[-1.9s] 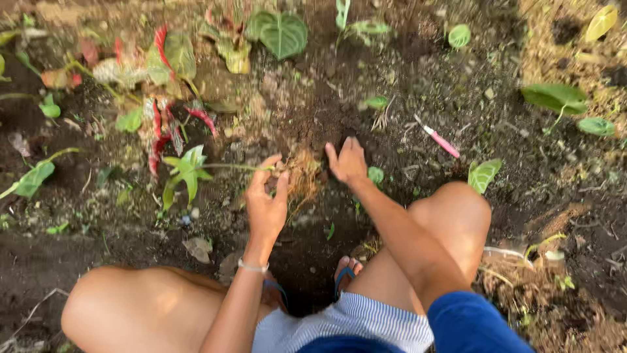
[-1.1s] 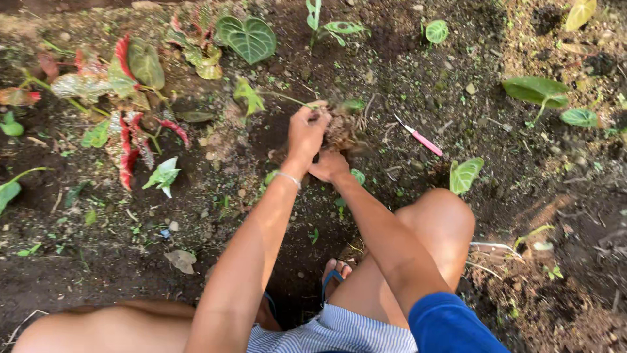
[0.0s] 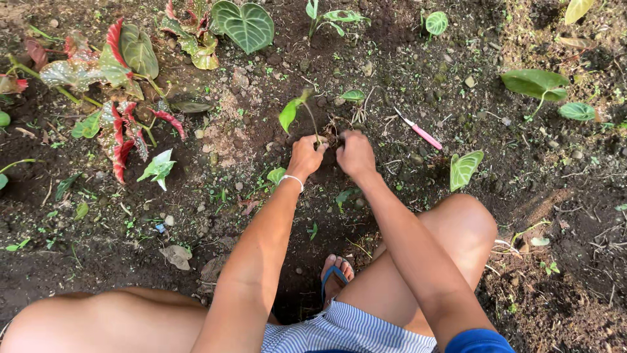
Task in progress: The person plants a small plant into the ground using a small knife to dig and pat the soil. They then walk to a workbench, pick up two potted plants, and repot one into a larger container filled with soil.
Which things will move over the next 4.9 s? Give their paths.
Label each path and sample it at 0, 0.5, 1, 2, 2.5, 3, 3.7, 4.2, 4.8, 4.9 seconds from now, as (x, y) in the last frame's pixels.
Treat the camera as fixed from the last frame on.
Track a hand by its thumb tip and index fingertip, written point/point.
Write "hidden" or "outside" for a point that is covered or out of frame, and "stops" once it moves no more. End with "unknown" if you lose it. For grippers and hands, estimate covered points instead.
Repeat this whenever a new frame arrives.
small green seedling with root ball: (308, 116) (298, 122) (292, 131) (304, 111) stops
small pink-handled knife: (419, 130) (419, 130) (419, 130) (419, 130) (419, 130) (419, 130) (386, 147) (365, 157) (390, 143) (394, 140)
left hand: (328, 142)/(327, 136) (325, 149)/(323, 140) (329, 152)/(320, 144) (336, 179)/(309, 142) (338, 183)/(309, 149) (328, 152)/(322, 140) (350, 169)/(349, 142) (342, 147)/(345, 146) (342, 156)/(343, 151) (343, 158)/(344, 145)
right hand: (342, 152)/(344, 138) (317, 133)/(308, 109) (319, 124)/(312, 112) (333, 165)/(336, 141) (334, 173)/(342, 143) (381, 140)/(383, 137) (411, 132)/(414, 131) (371, 169)/(376, 167) (363, 162)/(368, 174) (366, 162)/(372, 170)

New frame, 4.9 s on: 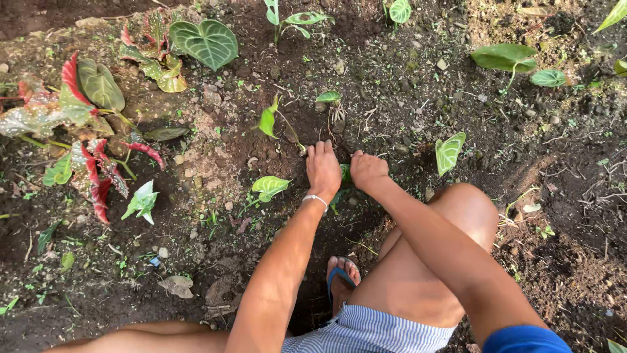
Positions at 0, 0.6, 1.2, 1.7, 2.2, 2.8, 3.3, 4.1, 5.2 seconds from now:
small pink-handled knife: (373, 133) (403, 107) stops
left hand: (330, 155)/(329, 142) (330, 182)/(311, 158) (305, 171)/(280, 143) (310, 161)/(307, 152) (307, 166)/(307, 157) (310, 167)/(302, 161) (308, 169)/(302, 140) (314, 179)/(302, 154) (327, 192)/(301, 162)
right hand: (354, 155)/(360, 161) (354, 135)/(361, 117) (315, 165)/(313, 146) (322, 196)/(324, 173) (331, 157)/(322, 141) (290, 144)/(286, 137) (319, 185)/(322, 149) (321, 215)/(321, 170) (331, 133)/(340, 122)

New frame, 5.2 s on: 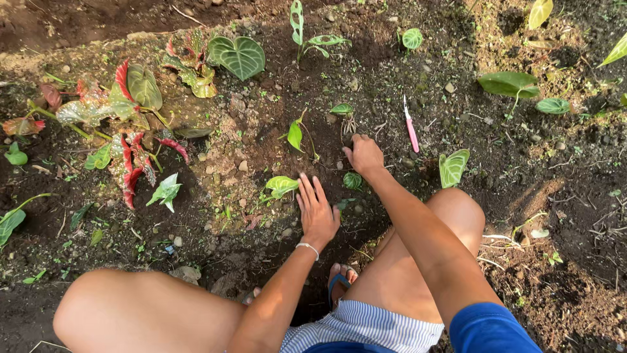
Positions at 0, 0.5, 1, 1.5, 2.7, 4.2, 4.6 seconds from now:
small pink-handled knife: (409, 125) (409, 125) (409, 120) (409, 124) (412, 119) (373, 140) (358, 139)
left hand: (336, 206)/(313, 174) (328, 178)/(306, 154) (314, 162)/(308, 149) (311, 173)/(309, 162) (309, 158)/(301, 147) (333, 166)/(325, 129) (338, 181)/(324, 136)
right hand: (344, 149)/(353, 139) (389, 177)/(395, 174) (403, 147)/(410, 138) (407, 154)/(419, 146) (418, 141)/(428, 133) (386, 156)/(386, 149) (367, 153)/(369, 148)

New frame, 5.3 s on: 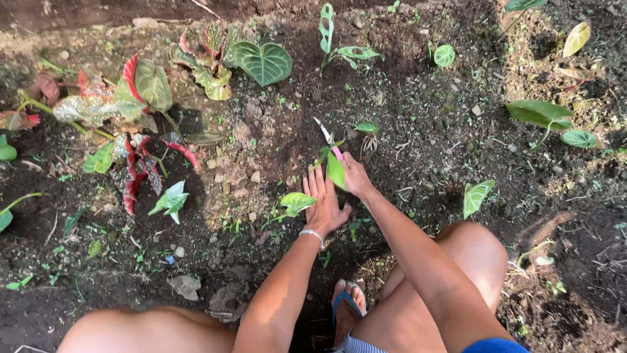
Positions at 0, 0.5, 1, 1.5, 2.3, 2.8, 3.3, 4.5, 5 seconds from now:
small pink-handled knife: (331, 143) (341, 150) (338, 151) (352, 210) (136, 144) outside outside outside outside
left hand: (352, 206)/(327, 168) (351, 209)/(326, 167) (351, 215)/(326, 167) (336, 241)/(351, 239) (99, 245)/(91, 252) outside outside outside outside
right hand: (336, 148)/(336, 155) (342, 159)/(340, 166) (339, 156)/(337, 164) (356, 224)/(351, 235) (154, 156)/(155, 169) outside/(4, 231) outside outside outside

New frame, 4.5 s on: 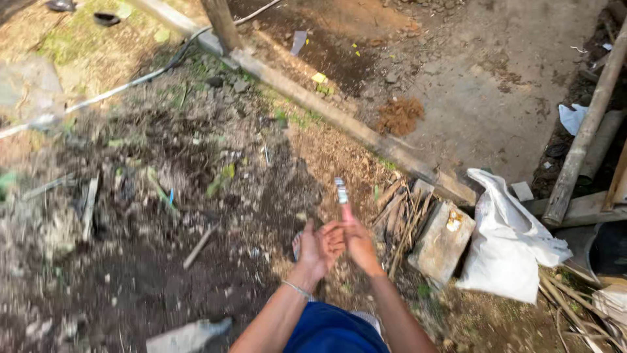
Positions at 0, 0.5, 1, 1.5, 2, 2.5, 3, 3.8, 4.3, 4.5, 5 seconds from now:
small pink-handled knife: (344, 202) (421, 169) (384, 40) outside outside outside outside outside outside outside outside
left hand: (311, 209)/(337, 211) (416, 160)/(405, 136) (333, 59)/(341, 68) outside outside outside outside outside outside outside outside
right hand: (344, 229)/(334, 225) (411, 167)/(398, 153) (380, 43)/(368, 41) outside outside outside outside outside outside outside outside

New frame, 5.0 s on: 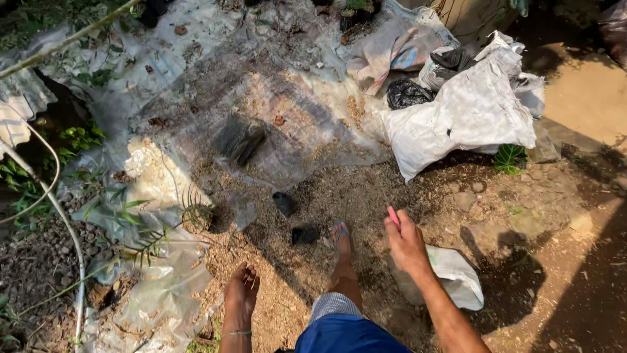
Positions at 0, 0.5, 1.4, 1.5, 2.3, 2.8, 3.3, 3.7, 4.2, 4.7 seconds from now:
small pink-handled knife: (393, 215) (432, 208) (356, 48) (354, 41) outside (244, 6) (230, 18) outside outside (356, 13)
black pot with green and yellow-leaved plant: hidden hidden (161, 3) (161, 3) (161, 3) (161, 3) (171, 11) (173, 18) outside outside
black pot with green lobed-leaf plant: hidden hidden (149, 15) (149, 15) (149, 15) (149, 15) (155, 23) (161, 33) (131, 1) outside
left hand: (240, 266)/(247, 262) (268, 114)/(278, 120) (237, 79)/(244, 78) (222, 58)/(229, 59) (202, 41)/(203, 45) (202, 57)/(196, 67) (203, 68)/(193, 73) (200, 80)/(196, 87) (168, 54)/(162, 59) outside
right hand: (389, 220)/(391, 213) (423, 201)/(424, 211) (355, 50)/(353, 58) (352, 44)/(350, 51) outside (241, 10)/(244, 17) (226, 25)/(227, 26) outside/(245, 0) outside (346, 19)/(344, 27)

